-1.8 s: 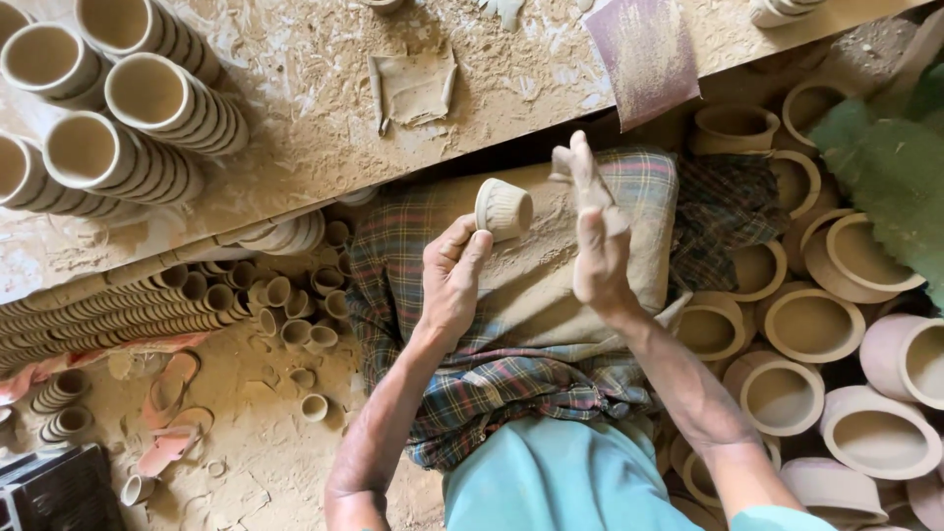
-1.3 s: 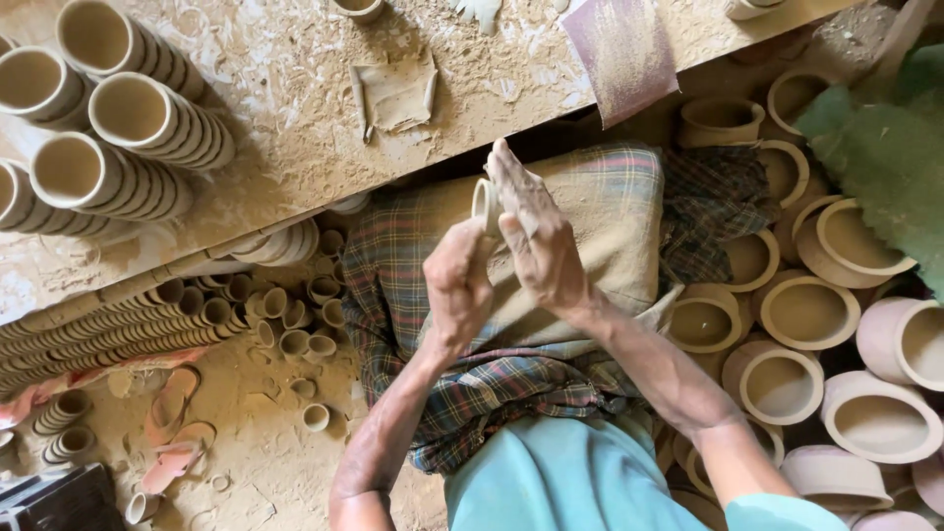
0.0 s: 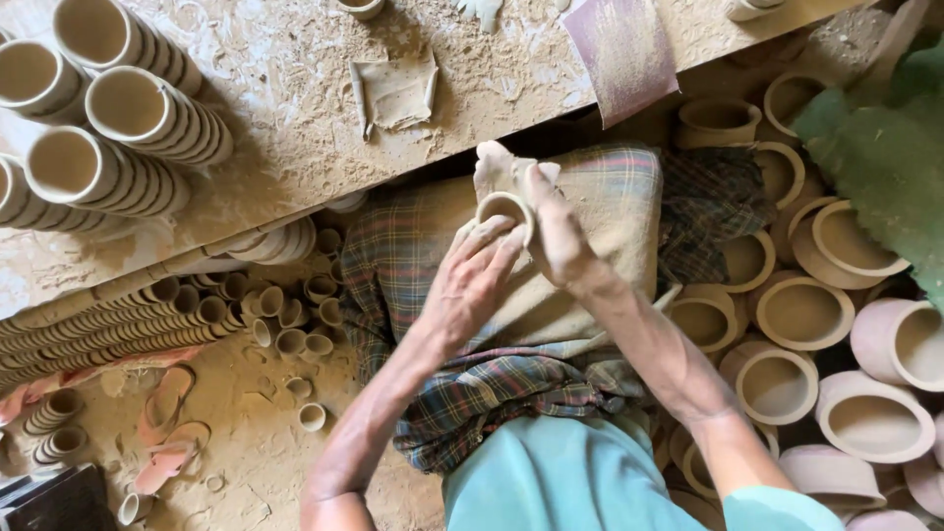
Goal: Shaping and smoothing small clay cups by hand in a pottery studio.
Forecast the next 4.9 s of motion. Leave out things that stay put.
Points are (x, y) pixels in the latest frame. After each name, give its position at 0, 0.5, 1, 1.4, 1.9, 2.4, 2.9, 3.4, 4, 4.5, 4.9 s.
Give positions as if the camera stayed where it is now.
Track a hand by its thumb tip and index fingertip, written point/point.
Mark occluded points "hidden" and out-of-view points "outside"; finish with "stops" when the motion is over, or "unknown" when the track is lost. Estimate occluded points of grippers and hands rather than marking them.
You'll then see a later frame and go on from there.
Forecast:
small ribbed clay cup: (504, 220) (470, 190) (481, 216) (485, 212) (482, 207) (494, 214) (490, 209) (496, 216) (479, 216) (510, 220) (509, 225)
worn pale sandpaper piece: (504, 177) (531, 198) (557, 196) (541, 193) (520, 188) (496, 183) (527, 187) (528, 186) (555, 193) (549, 214) (561, 211)
left hand: (489, 255)/(514, 230) (474, 221)/(486, 195) (450, 217)/(474, 206) (471, 220)/(490, 206) (471, 213)/(487, 200) (490, 218)/(505, 211) (477, 215)/(494, 214) (472, 216)/(496, 210) (446, 211)/(473, 201) (510, 255)/(511, 218) (501, 253)/(513, 236)
right hand: (534, 166)/(494, 147) (562, 162)/(514, 155) (586, 187)/(549, 164) (524, 252)/(518, 197) (509, 241)/(503, 192) (505, 217)/(499, 161) (510, 221)/(503, 163) (547, 183)/(509, 161) (585, 194)/(548, 198) (564, 213)/(529, 198) (585, 219)/(550, 209)

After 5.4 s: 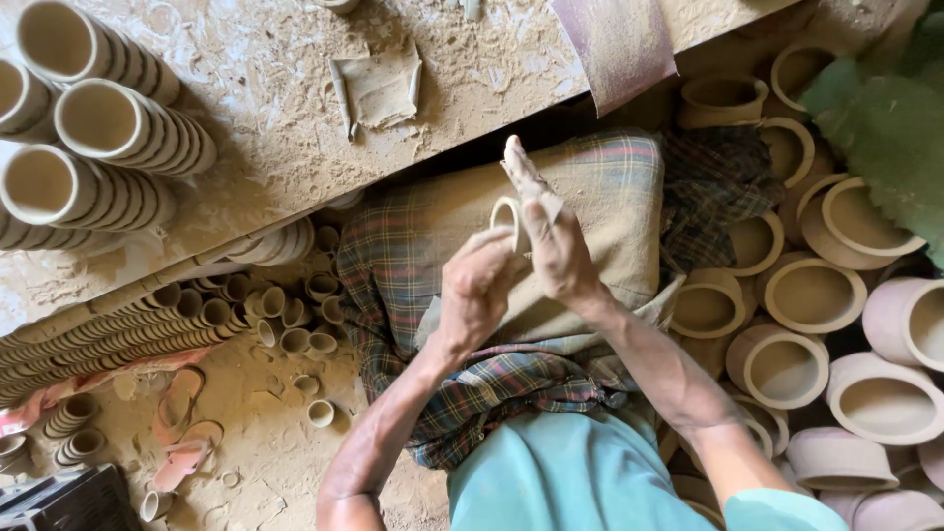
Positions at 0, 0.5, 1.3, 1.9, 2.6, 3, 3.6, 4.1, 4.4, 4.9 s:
small ribbed clay cup: (509, 226) (505, 218) (482, 216) (496, 222) (491, 217) (517, 229) (462, 234) (423, 245) (400, 257) (407, 256)
worn pale sandpaper piece: (537, 204) (525, 191) (543, 212) (542, 233) (528, 209) (521, 196) (595, 225) (606, 258) stops
small grey-green scouring pad: (428, 322) (428, 322) (428, 322) (428, 322) (428, 322) (428, 322) (428, 322) (428, 322) (421, 313) (463, 275)
left hand: (510, 244)/(526, 239) (500, 249)/(509, 229) (455, 229)/(476, 205) (476, 220)/(498, 205) (473, 226)/(491, 211) (514, 270)/(529, 248) (473, 265)/(428, 203) (430, 267)/(385, 210) (391, 279)/(371, 216) (379, 269)/(398, 219)
right hand: (527, 214)/(512, 159) (527, 188)/(498, 159) (568, 196)/(524, 185) (560, 207)/(517, 185) (528, 257)/(525, 198) (551, 183)/(501, 171) (631, 219)/(583, 207) (632, 229)/(670, 188) (456, 323)/(457, 280) (492, 289)/(484, 283)

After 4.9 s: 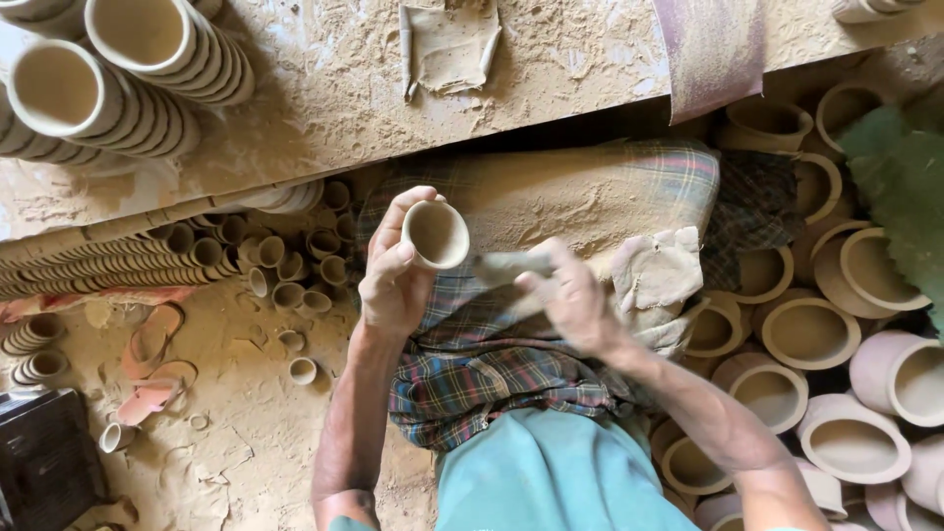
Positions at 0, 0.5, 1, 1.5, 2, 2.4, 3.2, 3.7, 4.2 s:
small ribbed clay cup: (435, 235) (500, 276) (507, 269) (501, 253) (504, 221) (495, 219) stops
small grey-green scouring pad: (509, 267) (556, 243) (570, 228) (513, 255) (502, 246) (492, 239) hidden hidden hidden
left hand: (406, 246)/(427, 191) (524, 265)/(526, 255) (502, 239)/(525, 245) (493, 223)/(513, 225) (498, 197)/(512, 205) (486, 186)/(504, 200) (484, 190)/(505, 199) (473, 175)/(496, 181) (484, 182)/(511, 183)
right hand: (513, 279)/(504, 271) (549, 257)/(546, 241) (581, 261)/(547, 230) (523, 272)/(500, 257) (509, 270)/(496, 247) (503, 263)/(493, 240) (483, 273)/(477, 257) (504, 259)/(482, 250) (506, 238)/(498, 237)

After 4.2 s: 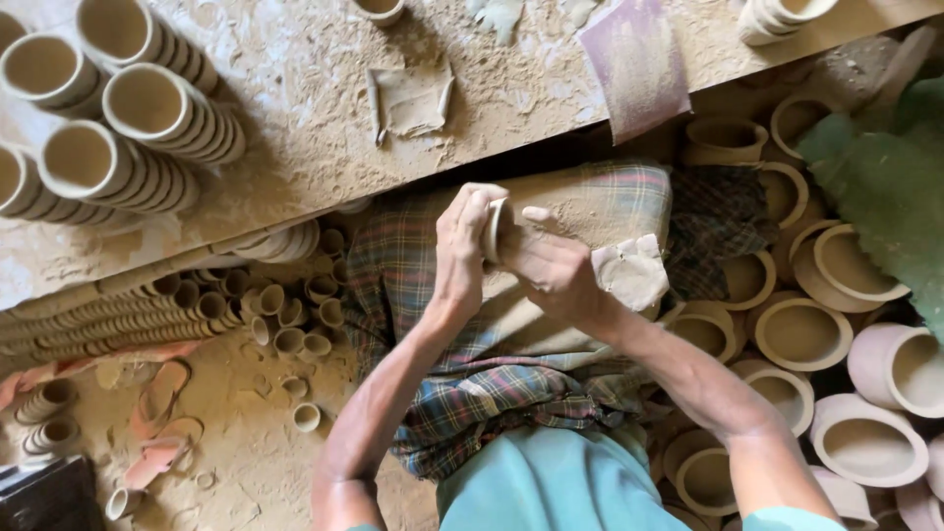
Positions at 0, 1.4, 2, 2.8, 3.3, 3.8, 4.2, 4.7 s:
small ribbed clay cup: (494, 232) (528, 252) (515, 250) (524, 255) (527, 242) (502, 222) (515, 236) (525, 241)
left hand: (481, 202)/(506, 204) (511, 215)/(525, 212) (505, 208)/(528, 230) (532, 247)/(535, 234) (518, 200)/(535, 219) (480, 181)/(507, 195) (526, 234)/(534, 222) (534, 254)/(545, 237)
right hand: (502, 253)/(496, 252) (542, 274)/(530, 293) (521, 274)/(510, 268) (555, 257)/(531, 262) (518, 265)/(514, 263) (554, 224)/(543, 205) (537, 243)/(511, 262) (562, 249)/(529, 264)

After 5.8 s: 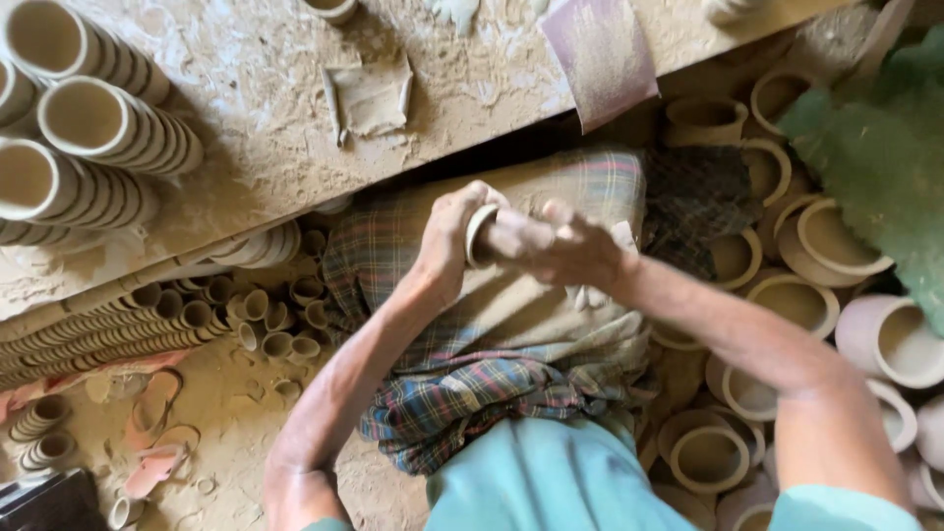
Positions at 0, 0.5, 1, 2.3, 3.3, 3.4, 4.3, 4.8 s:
small ribbed clay cup: (482, 236) (480, 229) (499, 227) (507, 245) hidden hidden (477, 271) (471, 266)
small grey-green scouring pad: hidden (498, 221) hidden (542, 257) (516, 233) (514, 240) (582, 257) (576, 260)
left hand: (477, 190)/(501, 217) (466, 174)/(488, 193) (481, 184)/(497, 203) (527, 252)/(524, 232) (506, 200)/(498, 181) (492, 187)/(490, 179) (445, 231)/(486, 249) (440, 237)/(487, 247)
right hand: (490, 258)/(480, 248) (519, 238)/(503, 203) (483, 280)/(479, 268) (555, 231)/(509, 265) (533, 222)/(502, 218) (536, 218)/(508, 211) (593, 274)/(572, 245) (582, 272)/(561, 241)

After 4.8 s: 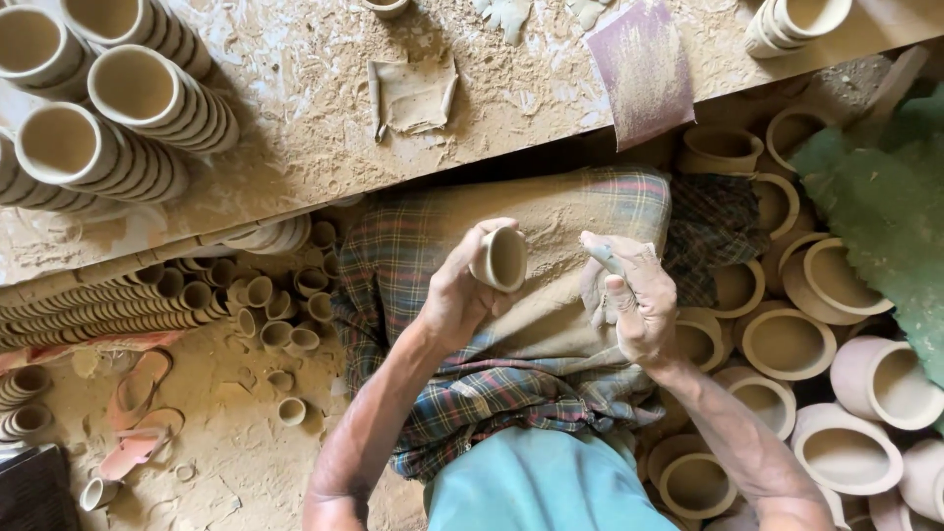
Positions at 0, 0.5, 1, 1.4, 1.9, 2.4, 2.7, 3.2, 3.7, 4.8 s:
small ribbed clay cup: (499, 258) (508, 266) (504, 251) (502, 238) (509, 243) (511, 233) (515, 259) (504, 245) (522, 236) hidden
left hand: (472, 226)/(515, 240) (493, 234)/(522, 256) (489, 207)/(516, 235) (475, 194)/(508, 217) (486, 196)/(519, 224) (506, 221)/(522, 214) (502, 225)/(517, 225) (494, 228)/(510, 221) (528, 250)/(527, 224) (490, 183)/(479, 190)
right hand: (614, 274)/(592, 241) (535, 282)/(517, 264) (543, 253)/(512, 256) (536, 291)/(502, 271) (511, 270)/(498, 258) (519, 259)/(514, 261) (532, 271)/(515, 283) (513, 274)/(496, 268) (527, 262)/(509, 267) (531, 248)/(517, 230)

